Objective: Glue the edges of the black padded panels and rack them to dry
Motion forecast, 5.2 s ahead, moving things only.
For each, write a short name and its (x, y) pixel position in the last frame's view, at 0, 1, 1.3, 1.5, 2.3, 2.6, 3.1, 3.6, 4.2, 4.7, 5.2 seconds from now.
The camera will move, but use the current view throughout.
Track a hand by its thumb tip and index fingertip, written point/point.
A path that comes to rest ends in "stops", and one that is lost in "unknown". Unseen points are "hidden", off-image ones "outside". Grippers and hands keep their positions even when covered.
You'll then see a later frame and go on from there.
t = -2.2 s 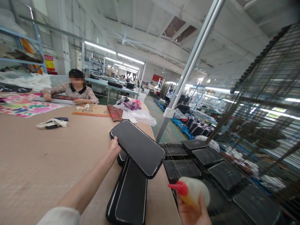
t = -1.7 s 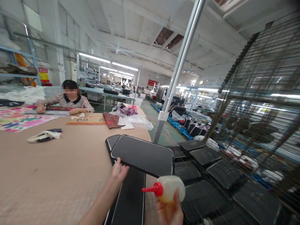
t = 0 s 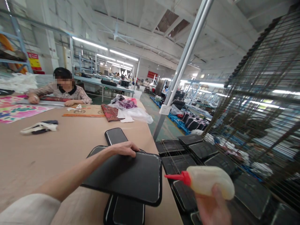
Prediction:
glue squeeze bottle with red nozzle: (208, 181) (204, 181) (204, 182) (205, 184) (205, 189) (207, 191) (215, 202) (215, 202) (214, 202) (206, 199) (199, 199)
black padded panel: (127, 176) (126, 190) (126, 190) (125, 189) (123, 184) (122, 182) (118, 184) (121, 190) (121, 192) (125, 192) (128, 192)
left hand: (133, 156)/(141, 158) (132, 163)/(141, 166) (132, 163)/(140, 166) (132, 163)/(140, 166) (131, 161)/(137, 163) (130, 162)/(138, 163) (130, 161)/(136, 161) (132, 164)/(137, 164) (133, 166)/(138, 165) unknown
right hand: (215, 183)/(212, 176) (208, 184)/(210, 171) (208, 187)/(209, 173) (209, 188)/(210, 176) (206, 196)/(204, 183) (209, 195)/(209, 187) (206, 206)/(216, 202) (203, 209)/(217, 204) (202, 204)/(214, 211) (204, 203)/(213, 198) (198, 202)/(209, 197)

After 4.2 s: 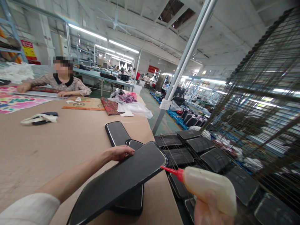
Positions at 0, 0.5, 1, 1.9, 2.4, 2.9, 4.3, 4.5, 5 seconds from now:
glue squeeze bottle with red nozzle: (207, 187) (201, 185) (194, 186) (188, 185) (192, 182) (186, 185) (183, 189) (184, 191) (201, 179)
black padded panel: (121, 179) (125, 179) (128, 179) (135, 176) (135, 174) (136, 171) hidden (138, 161) (139, 161)
right hand: (197, 189)/(206, 196) (198, 189)/(207, 185) (193, 188)/(203, 184) (187, 188)/(195, 182) (194, 183)/(196, 185) (184, 187)/(190, 181) (182, 193)/(189, 185) (183, 193)/(190, 185) (207, 179)/(207, 171)

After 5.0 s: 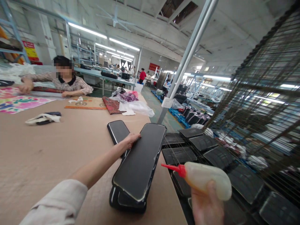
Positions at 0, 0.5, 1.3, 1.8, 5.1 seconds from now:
glue squeeze bottle with red nozzle: (205, 179) (199, 169) (191, 158) (170, 180) hidden
black padded panel: (141, 159) (141, 165) (142, 171) (144, 166) (170, 137)
left hand: (142, 137)/(142, 138) (144, 139)/(144, 140) (148, 145)/(147, 145) (148, 145)/(151, 144) (173, 129)/(174, 129)
right hand: (212, 178)/(212, 170) (202, 169)/(207, 164) (196, 157)/(199, 153) (179, 178)/(186, 168) unknown

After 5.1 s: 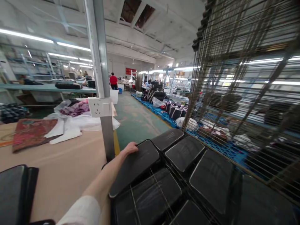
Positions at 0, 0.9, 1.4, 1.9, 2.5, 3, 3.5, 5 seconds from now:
left hand: (136, 151)/(139, 148) outside/(55, 224) outside outside unknown

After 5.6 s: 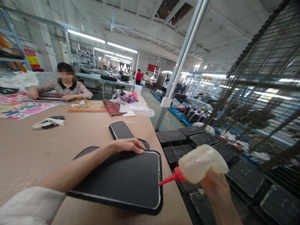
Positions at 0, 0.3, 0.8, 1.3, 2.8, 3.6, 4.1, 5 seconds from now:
glue squeeze bottle with red nozzle: (201, 164) (200, 166) (200, 167) (203, 169) (201, 168) (195, 167) (194, 167) (191, 170)
black padded panel: (122, 178) (121, 176) (120, 174) (119, 174) (122, 181) (123, 180) (128, 178) (136, 171)
left hand: (144, 155)/(147, 158) (143, 153)/(145, 156) (140, 151)/(143, 153) (140, 148)/(141, 150) (141, 142)/(139, 144) (142, 144)/(140, 145) (143, 142)/(142, 144) (140, 140)/(141, 141)
right hand: (209, 165)/(201, 149) (208, 168)/(199, 151) (208, 169)/(209, 153) (207, 174)/(210, 158) (203, 168)/(214, 160) (198, 167)/(202, 159) (197, 167)/(200, 159) (193, 171)/(196, 163)

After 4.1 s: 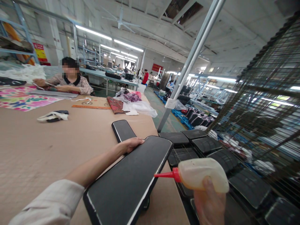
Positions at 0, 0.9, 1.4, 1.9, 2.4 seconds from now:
glue squeeze bottle with red nozzle: (201, 174) (198, 177) (195, 177) (192, 177) (196, 181)
black padded panel: (130, 179) (138, 172) (137, 167) (135, 162) (135, 157)
left hand: (147, 143)/(146, 145) (144, 140)/(144, 141) (141, 140)/(142, 140) (134, 137)/(136, 139) (128, 136)/(130, 138)
right hand: (206, 175)/(208, 166) (201, 178)/(203, 170) (199, 179)/(200, 169) (196, 178)/(197, 169) (193, 185)/(199, 183)

